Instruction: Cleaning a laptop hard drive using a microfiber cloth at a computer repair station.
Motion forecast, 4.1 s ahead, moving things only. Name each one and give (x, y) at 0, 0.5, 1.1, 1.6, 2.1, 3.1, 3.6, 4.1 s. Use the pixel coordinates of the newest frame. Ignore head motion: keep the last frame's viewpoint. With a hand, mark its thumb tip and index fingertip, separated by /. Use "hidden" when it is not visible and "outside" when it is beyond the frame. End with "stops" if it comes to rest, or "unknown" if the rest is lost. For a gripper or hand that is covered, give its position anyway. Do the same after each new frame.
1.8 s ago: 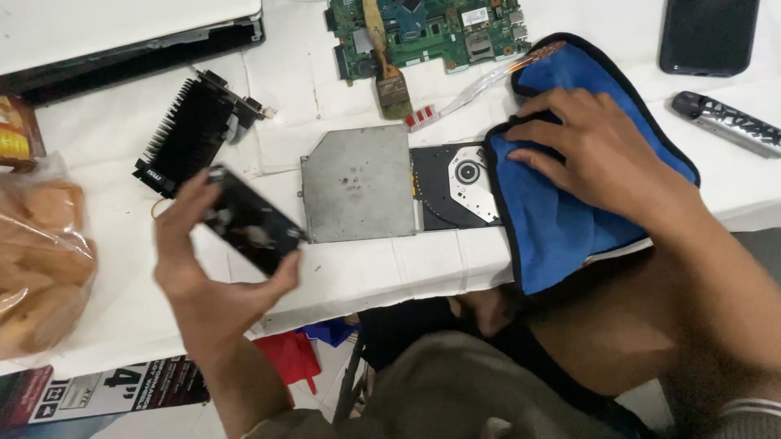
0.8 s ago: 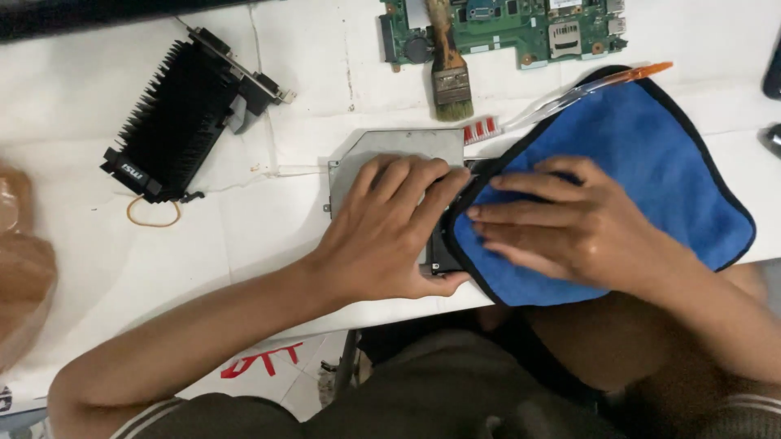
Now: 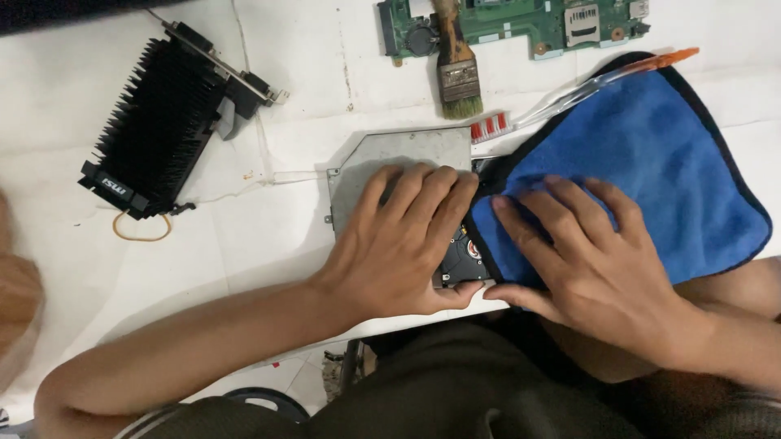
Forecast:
black laptop hard drive: (459, 248) (469, 244) (464, 252) (480, 231) (479, 228) (482, 228) (475, 235) (464, 251)
blue and grey microfiber cloth: (622, 183) (642, 198) (634, 189) (630, 188) (641, 198) (664, 220) (626, 233) (606, 245)
right hand: (484, 299)/(499, 207) (491, 314)/(513, 216) (490, 307)/(496, 217) (616, 246)/(595, 223) unknown

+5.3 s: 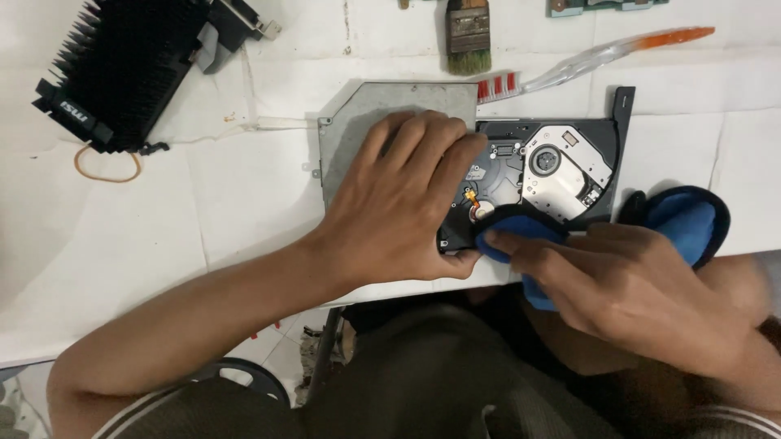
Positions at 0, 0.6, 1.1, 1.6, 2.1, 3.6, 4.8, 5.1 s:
blue and grey microfiber cloth: (628, 238) (636, 234) (633, 236) (622, 235) (611, 240) (607, 239) (618, 247) (609, 249)
right hand: (551, 264)/(504, 246) (577, 242)/(534, 216) (543, 252)/(524, 247) (556, 235)/(522, 221) (528, 232)/(508, 210) (531, 221)/(517, 217) (561, 271)/(529, 257) (569, 273)/(530, 257)

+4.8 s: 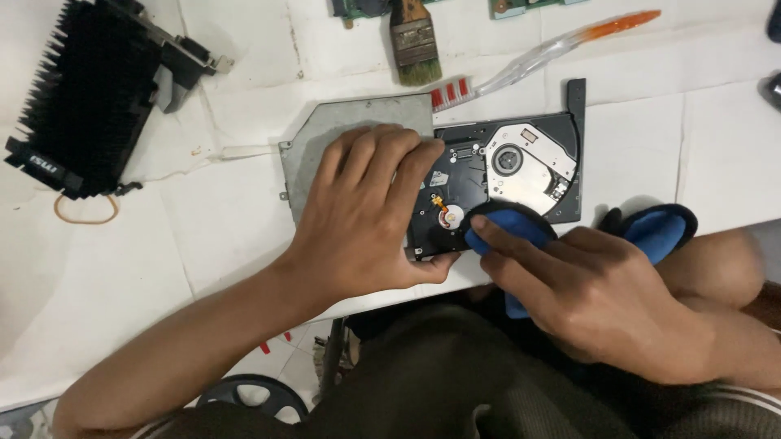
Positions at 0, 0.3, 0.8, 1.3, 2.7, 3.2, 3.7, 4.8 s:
black laptop hard drive: (442, 201) (442, 198) (440, 198) (441, 205) (457, 207) stops
blue and grey microfiber cloth: (586, 241) (569, 245) (536, 256) (527, 261) hidden outside stops
left hand: (459, 254)/(436, 148) (459, 254)/(434, 144) (456, 264)/(431, 149) (473, 272)/(436, 155) (467, 255)/(447, 153) (469, 255)/(448, 152) (469, 256)/(447, 155) (466, 257)/(448, 158)
right hand: (533, 269)/(501, 258) (543, 270)/(503, 258) (476, 290)/(467, 274) (499, 275)/(453, 268) unknown

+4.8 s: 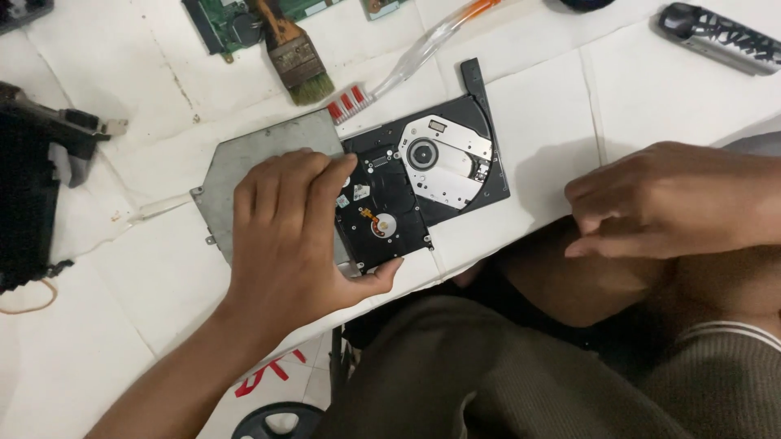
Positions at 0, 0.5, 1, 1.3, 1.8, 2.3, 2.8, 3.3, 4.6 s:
black laptop hard drive: (373, 212) (372, 211) (357, 213) (360, 213) (359, 213) (356, 215) (359, 218) (360, 215) (356, 209)
blue and grey microfiber cloth: (586, 4) outside (376, 269) (300, 268) (382, 217) (335, 232) (328, 230) (322, 242) (345, 244)
right hand: (578, 255)/(592, 242) outside (522, 300)/(485, 286) (408, 293)/(378, 234) (458, 217)/(399, 185) (445, 229)/(386, 214) (443, 215)/(388, 201) (446, 233)/(414, 205) (407, 290)/(390, 266)

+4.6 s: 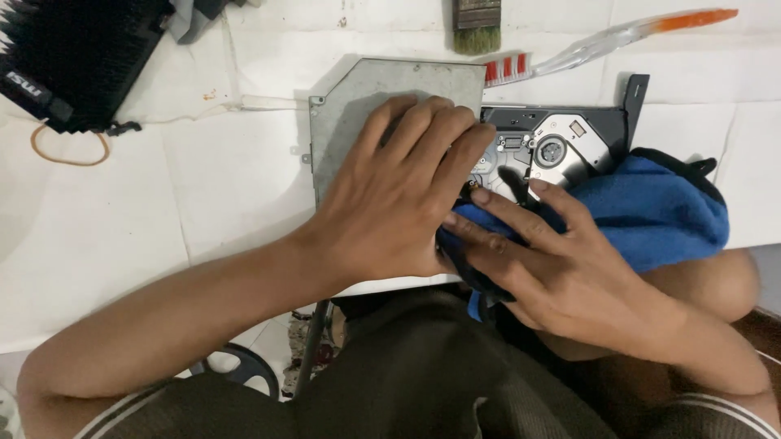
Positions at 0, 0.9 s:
blue and grey microfiber cloth: (610, 219) (573, 238)
left hand: (488, 234)/(484, 131) (479, 257)/(485, 133)
right hand: (494, 282)/(483, 252) (521, 253)/(533, 243)

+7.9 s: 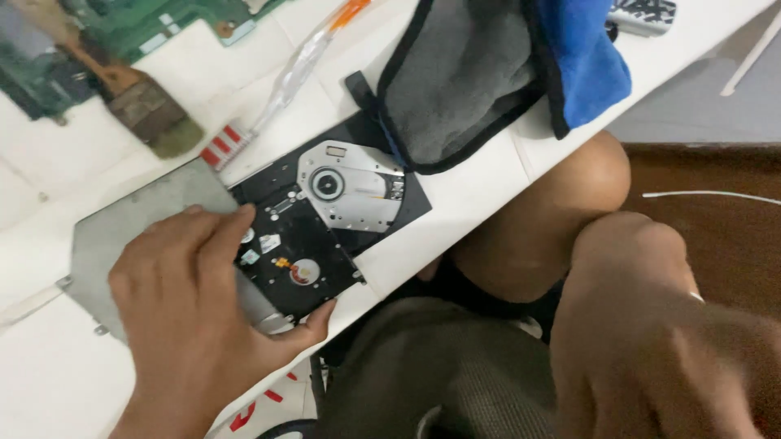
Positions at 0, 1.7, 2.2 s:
black laptop hard drive: (287, 259) (274, 264) (273, 267)
left hand: (338, 295)/(242, 210) (321, 304)/(223, 223) (320, 305)/(222, 228)

